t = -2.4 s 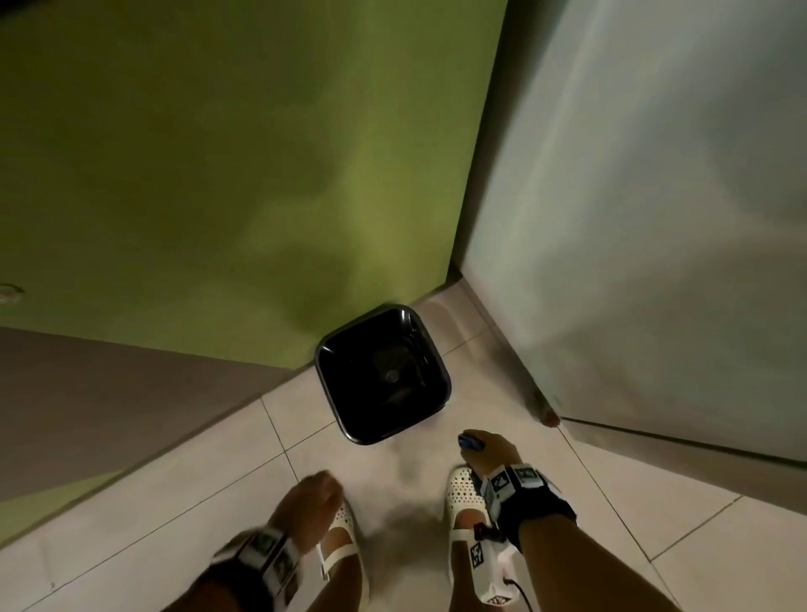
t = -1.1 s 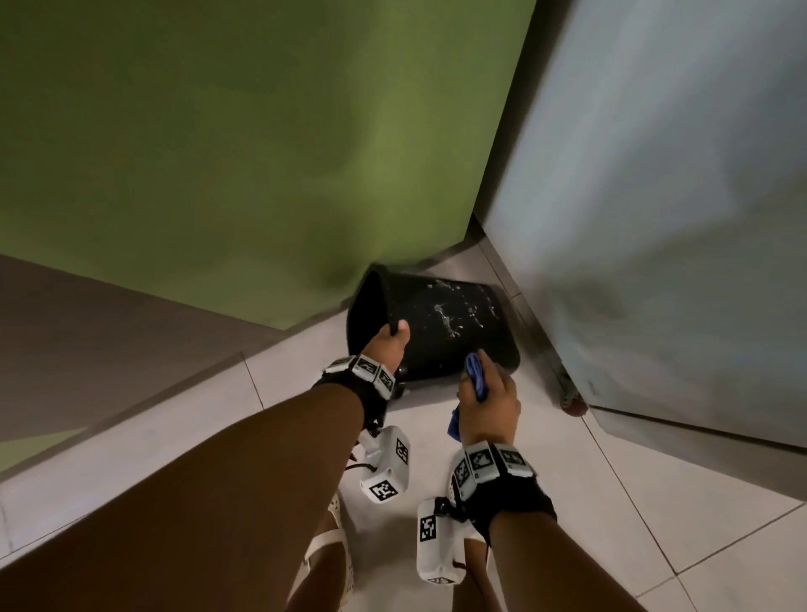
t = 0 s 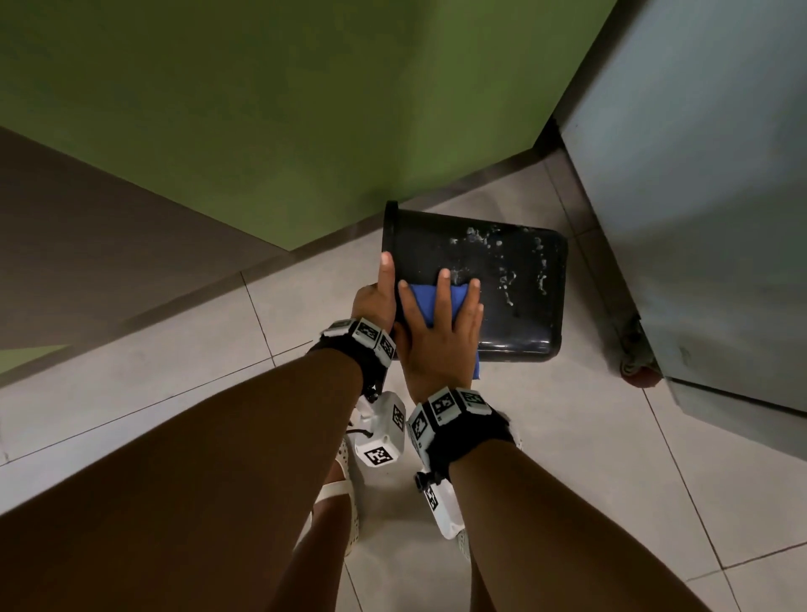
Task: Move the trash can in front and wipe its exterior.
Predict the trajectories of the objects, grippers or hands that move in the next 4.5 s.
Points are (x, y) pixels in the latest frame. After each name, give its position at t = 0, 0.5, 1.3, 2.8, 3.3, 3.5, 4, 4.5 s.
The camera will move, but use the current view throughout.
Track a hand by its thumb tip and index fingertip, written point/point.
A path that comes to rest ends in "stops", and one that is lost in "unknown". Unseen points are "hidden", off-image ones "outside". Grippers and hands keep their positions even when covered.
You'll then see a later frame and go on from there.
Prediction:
blue cleaning cloth: (441, 307) (488, 302) (472, 284) (431, 246) (436, 315) (437, 269) (561, 254) (553, 259)
left hand: (385, 251)/(408, 296) (387, 249)/(405, 300) (386, 248)/(407, 294) (380, 255)/(407, 296) (380, 260)/(409, 295) (379, 256)/(407, 291) (379, 260)/(404, 295) (366, 203)/(366, 221)
right hand: (390, 325)/(405, 283) (456, 322)/(466, 280) (443, 311)/(445, 269) (393, 260)/(404, 225) (394, 352)/(406, 297) (405, 289)/(416, 249) (537, 258)/(569, 232) (527, 263)/(549, 240)

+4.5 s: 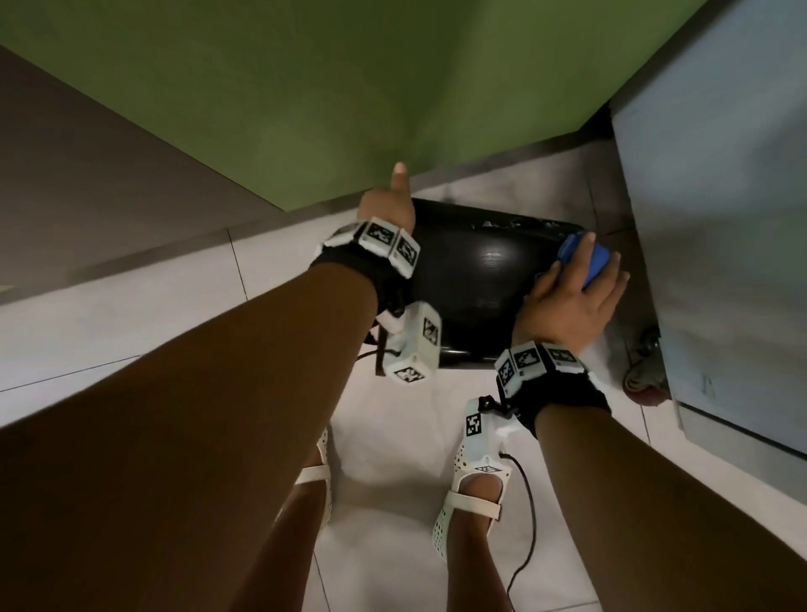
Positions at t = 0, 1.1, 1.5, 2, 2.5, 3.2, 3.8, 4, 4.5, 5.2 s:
black plastic trash can: (485, 283) (507, 323) (500, 320) (504, 295) (490, 294) (492, 293) (485, 295) (482, 297) (490, 269) (485, 268)
blue cleaning cloth: (585, 260) (478, 270) (608, 280) (618, 305) (609, 312) (497, 279) (593, 327) (577, 339) (532, 323) (583, 288)
left hand: (385, 167)/(380, 188) (413, 201)/(417, 242) (410, 200)/(413, 249) (414, 211)/(439, 245) (405, 195)/(430, 254) (402, 223)/(409, 261) (390, 265)/(399, 270) (388, 272)/(404, 294) (390, 228)/(411, 279) (390, 233)/(405, 288)
right hand: (556, 261)/(582, 238) (436, 286)/(454, 244) (587, 277)/(609, 258) (629, 295)/(660, 273) (597, 307)/(624, 280) (463, 284)/(475, 252) (591, 326)/(610, 304) (570, 335)/(591, 315) (495, 335)/(512, 294) (559, 293)/(591, 268)

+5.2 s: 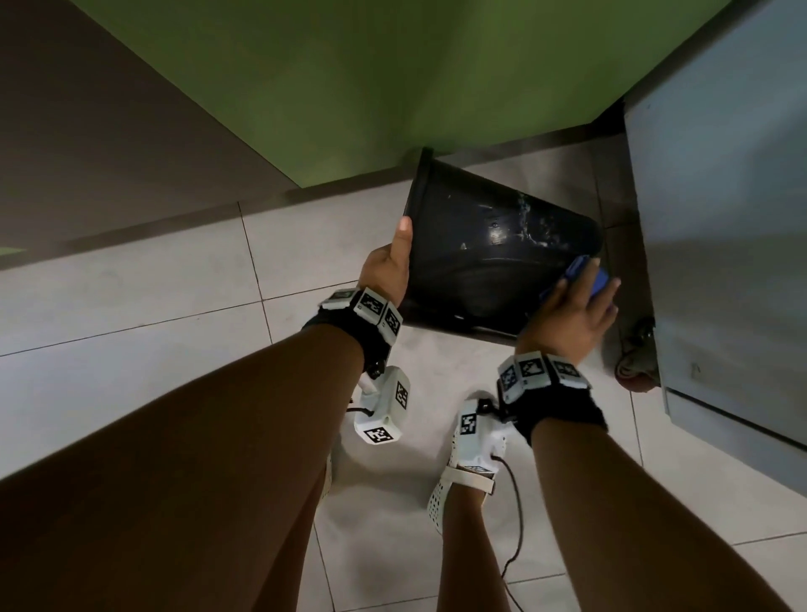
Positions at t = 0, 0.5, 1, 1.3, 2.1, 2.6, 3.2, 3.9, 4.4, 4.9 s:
black plastic trash can: (497, 252) (495, 253) (494, 250) (494, 246) (491, 245) (492, 248) (487, 246) (499, 254) (491, 278) (498, 280)
blue cleaning cloth: (586, 276) (458, 232) (465, 236) (603, 280) (579, 248) (445, 245) (495, 258) (527, 265) (518, 219) (573, 227)
left hand: (407, 214)/(419, 268) (404, 212)/(426, 252) (404, 214)/(421, 265) (403, 214)/(416, 265) (404, 212)/(416, 264) (401, 214)/(425, 255) (405, 215)/(413, 266) (422, 148)/(427, 175) (408, 182)/(421, 214) (405, 185)/(428, 216)
right hand: (564, 280)/(595, 257) (409, 246)/(433, 196) (430, 256)/(449, 209) (575, 288)/(611, 253) (549, 249)/(566, 223) (395, 266)/(421, 218) (476, 275)/(484, 236) (511, 281)/(524, 243) (505, 229)/(516, 197) (559, 223)/(556, 214)

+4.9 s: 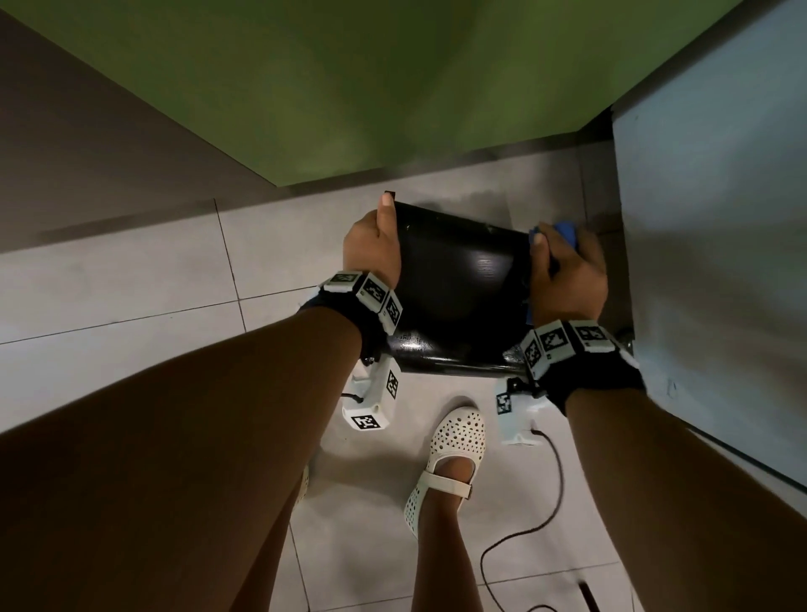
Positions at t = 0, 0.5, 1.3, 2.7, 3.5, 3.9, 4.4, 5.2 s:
black plastic trash can: (477, 293) (477, 295) (474, 291) (462, 308) (473, 283) (466, 274) stops
blue cleaning cloth: (555, 240) (450, 234) (540, 233) (576, 281) (565, 280) (558, 275) (464, 303) (421, 277)
left hand: (383, 191)/(407, 224) (380, 190)/(402, 216) (381, 191)/(397, 216) (389, 220)/(393, 237) (377, 273)/(398, 281) (378, 223)/(397, 269) (376, 225)/(395, 273) (372, 226)/(397, 270)
right hand: (541, 237)/(538, 225) (392, 210)/(395, 207) (510, 228)/(506, 226) (562, 279)/(574, 260) (566, 268)/(577, 251) (550, 268)/(566, 251) (430, 303)/(445, 272) (382, 299)/(402, 249)

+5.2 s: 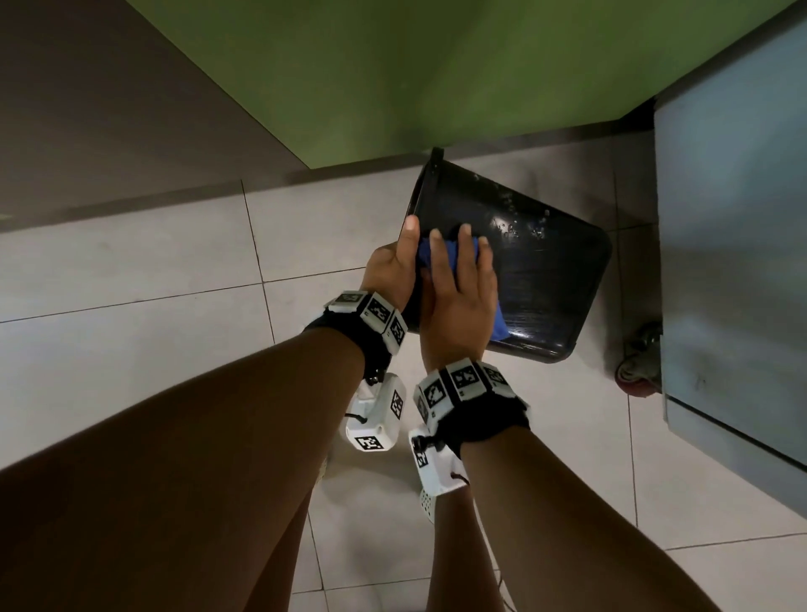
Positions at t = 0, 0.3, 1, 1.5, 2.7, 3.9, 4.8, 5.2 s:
black plastic trash can: (504, 260) (504, 257) (504, 257) (499, 265) (496, 288) (518, 254) stops
blue cleaning cloth: (456, 265) (484, 214) (468, 257) (582, 269) (601, 252) (541, 286) (503, 291) (590, 316)
left hand: (412, 212)/(436, 257) (411, 213)/(430, 260) (411, 215)/(430, 260) (430, 168)/(440, 182) (414, 200)/(442, 227) (447, 183)/(452, 217) (431, 193)/(445, 222) (425, 195)/(445, 221)
right hand: (414, 287)/(439, 237) (465, 218)/(476, 185) (430, 275)/(443, 234) (566, 270)/(582, 243) (592, 241)/(607, 221) (534, 284)/(545, 263) (476, 295)/(497, 266) (593, 305)/(623, 295)

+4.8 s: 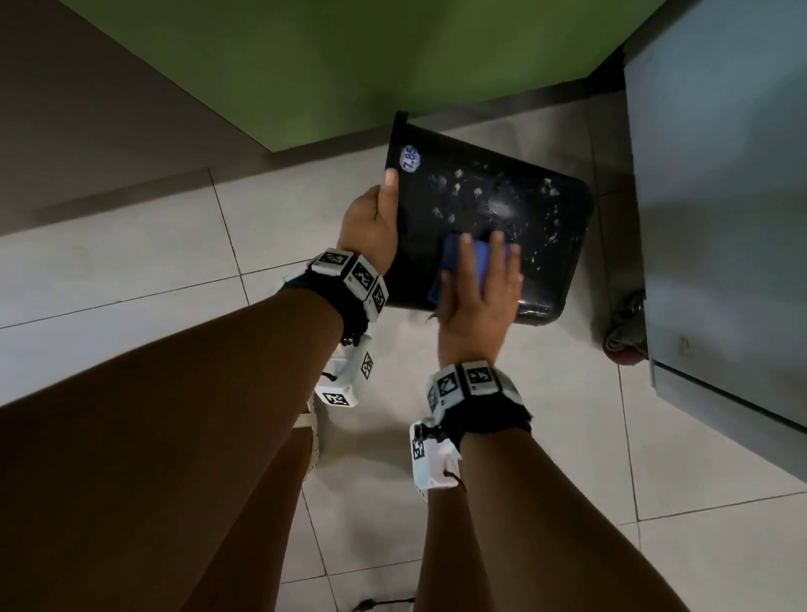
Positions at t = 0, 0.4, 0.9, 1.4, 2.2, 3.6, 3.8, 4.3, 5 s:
blue cleaning cloth: (473, 262) (566, 284) (433, 235) (480, 183) (443, 192) (435, 129) (438, 134) (586, 177) (595, 201)
left hand: (389, 165)/(410, 196) (383, 167)/(409, 195) (383, 170)/(413, 193) (383, 166)/(407, 198) (381, 167)/(404, 196) (382, 167)/(400, 213) (378, 177)/(397, 215) (380, 170)/(399, 204) (381, 170)/(397, 207)
right hand: (445, 269)/(465, 238) (567, 271)/(599, 260) (384, 257)/(415, 206) (453, 200)/(468, 162) (409, 208)/(426, 168) (411, 136)/(418, 109) (419, 149)/(424, 127) (555, 175)/(563, 168) (571, 207)/(594, 173)

